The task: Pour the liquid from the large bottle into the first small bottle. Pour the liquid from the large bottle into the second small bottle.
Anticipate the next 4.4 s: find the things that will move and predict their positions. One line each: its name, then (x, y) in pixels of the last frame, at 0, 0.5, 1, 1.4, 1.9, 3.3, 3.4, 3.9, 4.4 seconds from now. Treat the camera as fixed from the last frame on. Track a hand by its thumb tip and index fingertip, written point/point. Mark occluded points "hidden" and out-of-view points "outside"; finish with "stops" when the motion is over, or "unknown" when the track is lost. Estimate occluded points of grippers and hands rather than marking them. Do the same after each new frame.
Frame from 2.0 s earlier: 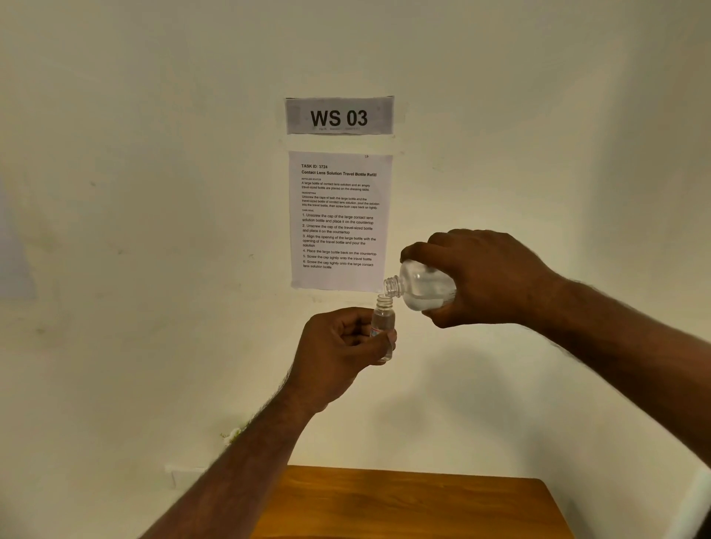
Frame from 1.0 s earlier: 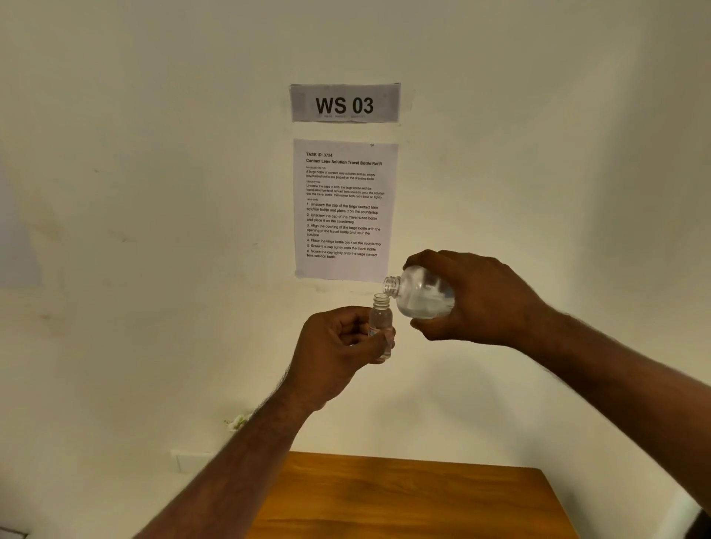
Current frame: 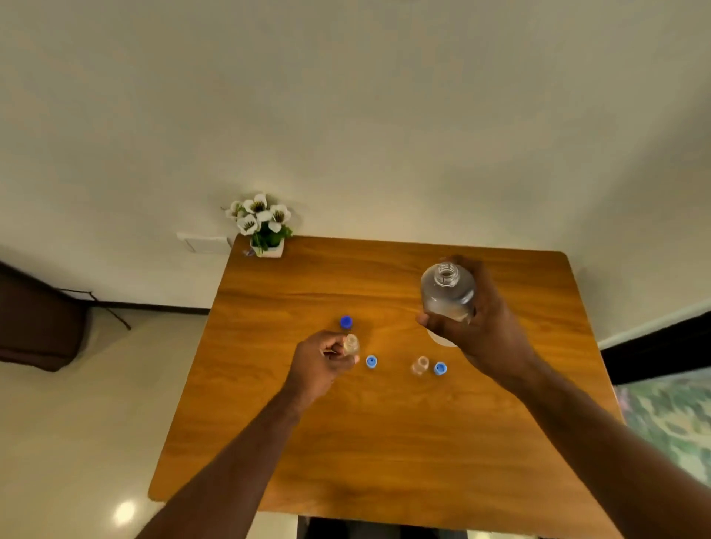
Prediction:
large clear bottle: (448, 300) (456, 310) (472, 307) (505, 314) (545, 329) outside outside outside hidden
small clear bottle: (349, 346) (356, 357) (359, 358) (359, 358) (359, 358) hidden hidden hidden hidden
small clear bottle: (420, 366) (420, 366) (420, 366) (420, 366) hidden outside outside outside outside
left hand: (357, 360)/(351, 342) (360, 367)/(358, 349) (373, 375)/(359, 334) (430, 368)/(423, 318) (424, 374)/(419, 357) outside outside outside outside
right hand: (421, 319)/(446, 261) (432, 330)/(454, 280) (447, 326)/(470, 278) (478, 328)/(504, 279) (519, 341)/(543, 296) outside unknown

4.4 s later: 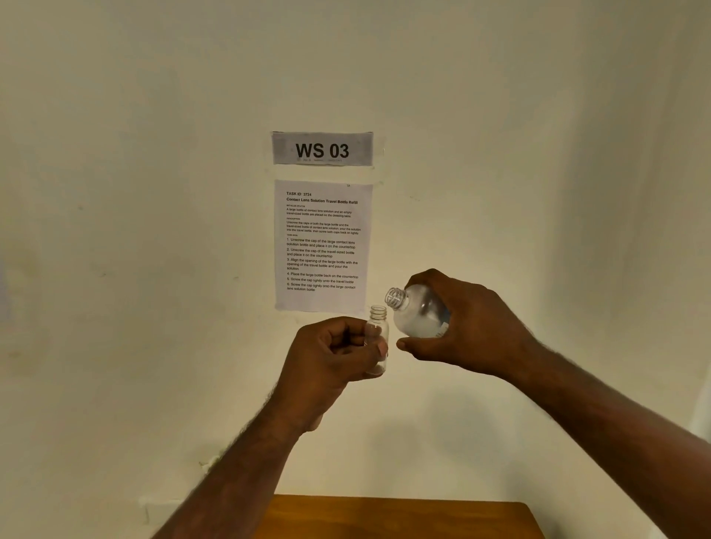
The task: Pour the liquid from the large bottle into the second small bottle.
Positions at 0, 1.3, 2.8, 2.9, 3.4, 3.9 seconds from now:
small clear bottle: (377, 341) (381, 357) (374, 359) stops
left hand: (381, 345)/(379, 333) (386, 362)/(383, 350) (378, 363)/(376, 352) (377, 365)/(375, 353) (373, 367)/(371, 354) (372, 368)/(369, 354)
right hand: (400, 349)/(408, 290) (423, 349)/(409, 299) (420, 343)/(398, 297) stops

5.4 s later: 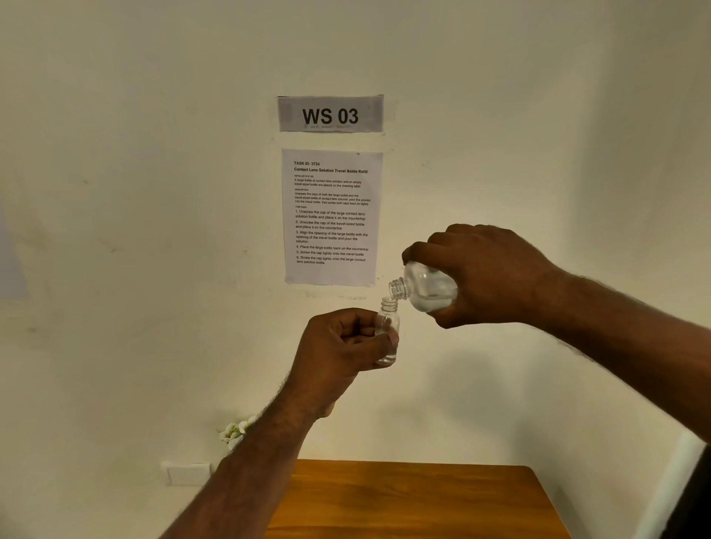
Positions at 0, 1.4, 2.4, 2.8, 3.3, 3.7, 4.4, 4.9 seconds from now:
large clear bottle: (429, 286) (430, 288) (433, 295) (436, 294) (436, 292) (433, 300) (455, 411) (463, 515)
small clear bottle: (387, 331) (387, 334) (391, 340) (395, 338) (395, 335) (394, 340) (402, 433) outside
left hand: (391, 338)/(387, 322) (392, 340)/(390, 324) (396, 346)/(393, 331) (399, 343)/(397, 330) (399, 341)/(396, 328) (397, 344)/(395, 332) (405, 442)/(402, 420) outside
right hand: (437, 311)/(409, 260) (437, 312)/(408, 262) (439, 323)/(414, 271) (443, 321)/(417, 271) (442, 318)/(417, 269) (436, 329)/(418, 279) (429, 422)/(442, 371) (447, 529)/(458, 483)

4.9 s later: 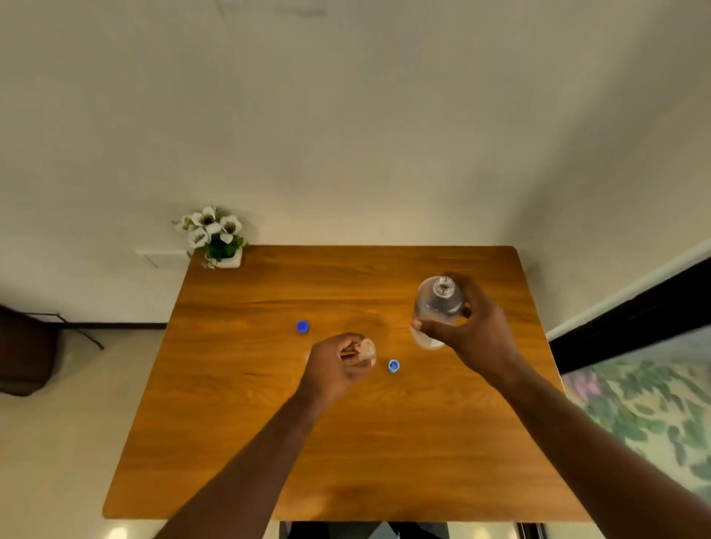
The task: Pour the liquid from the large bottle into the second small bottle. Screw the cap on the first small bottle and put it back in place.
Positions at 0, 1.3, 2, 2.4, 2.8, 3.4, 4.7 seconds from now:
large clear bottle: (438, 311) (356, 300) (340, 304) stops
small clear bottle: (366, 351) (365, 362) (365, 362) (365, 362) (365, 362) (383, 351) outside
light blue cap: (393, 366) (393, 366) (393, 366) (393, 366) (393, 366) (414, 344) outside
left hand: (374, 365)/(370, 344) (352, 358)/(332, 325) (310, 360)/(295, 329) (359, 371)/(350, 337) (379, 372)/(362, 346) (394, 357)/(386, 341) outside
right hand: (417, 325)/(438, 277) (344, 316)/(357, 282) (333, 324)/(353, 283) (408, 364)/(412, 337) (394, 373)/(398, 348) (412, 351)/(411, 336) outside

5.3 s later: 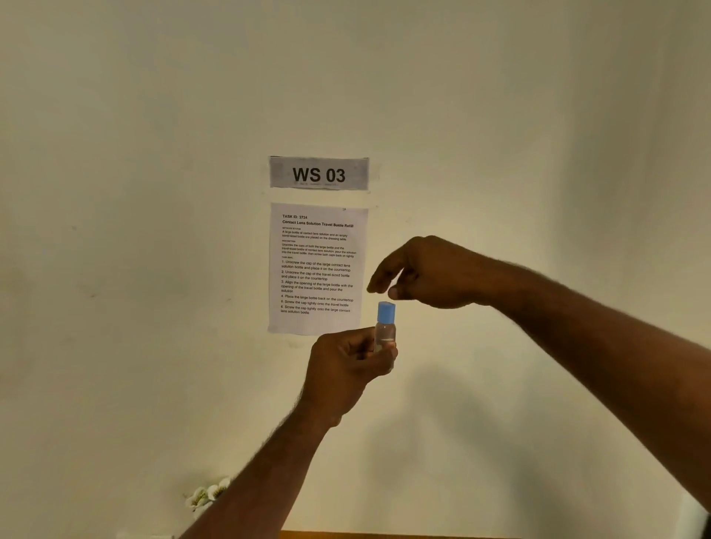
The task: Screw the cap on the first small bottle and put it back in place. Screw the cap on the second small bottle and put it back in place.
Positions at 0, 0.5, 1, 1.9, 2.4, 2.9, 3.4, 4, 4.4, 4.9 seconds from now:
small clear bottle: outside outside outside outside outside outside outside outside outside (311, 454)
small clear bottle: (384, 340) (381, 342) (370, 364) (450, 531) outside stops
light blue cap: (386, 312) (382, 317) (372, 339) (450, 517) (457, 531) stops
light blue cap: outside outside outside outside outside outside outside outside outside (336, 422)
left hand: (398, 346)/(388, 343) (390, 349)/(385, 353) (375, 368)/(382, 356) (364, 515)/(344, 468) (354, 520)/(336, 476) outside/(309, 507) outside outside outside (318, 468)/(317, 449)
right hand: (384, 293)/(375, 292) (381, 311)/(373, 307) (361, 356)/(366, 352) (443, 529)/(451, 520) outside/(457, 534) outside outside outside outside (334, 435)/(333, 414)

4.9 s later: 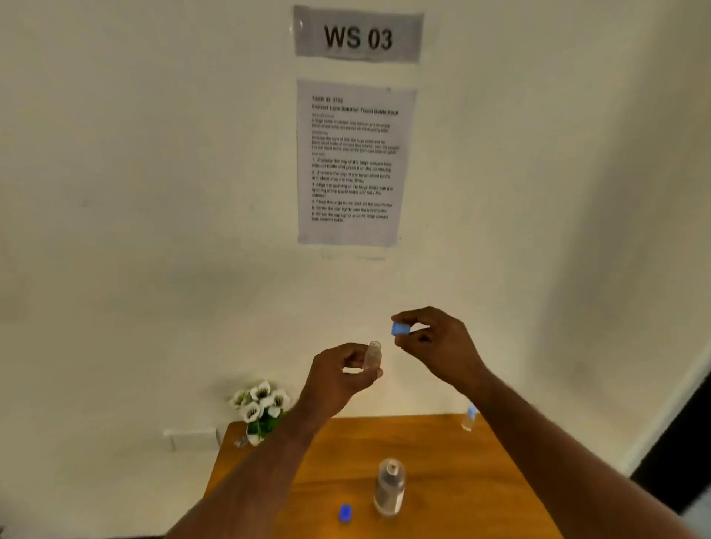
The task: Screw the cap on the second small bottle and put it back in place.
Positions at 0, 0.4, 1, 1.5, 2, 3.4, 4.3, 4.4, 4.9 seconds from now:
small clear bottle: (372, 359) (405, 292) (426, 284) (415, 286) (415, 284) (496, 411) (483, 423) stops
light blue cap: (400, 329) (412, 263) (429, 254) (417, 258) (420, 253) (500, 401) (486, 413) stops
left hand: (381, 370)/(379, 354) (414, 295)/(412, 288) (435, 283)/(432, 275) (424, 283)/(418, 278) (425, 285)/(425, 284) (465, 413)/(436, 373) (464, 424)/(434, 382) (461, 422)/(431, 380) (427, 424)/(398, 394)
right hand: (399, 341)/(396, 322) (417, 265)/(402, 252) (433, 199)/(433, 221) (436, 194)/(430, 209) (418, 259)/(417, 254) (500, 406)/(496, 398) (489, 426)/(490, 407) (496, 429)/(497, 404) (506, 422)/(500, 387)

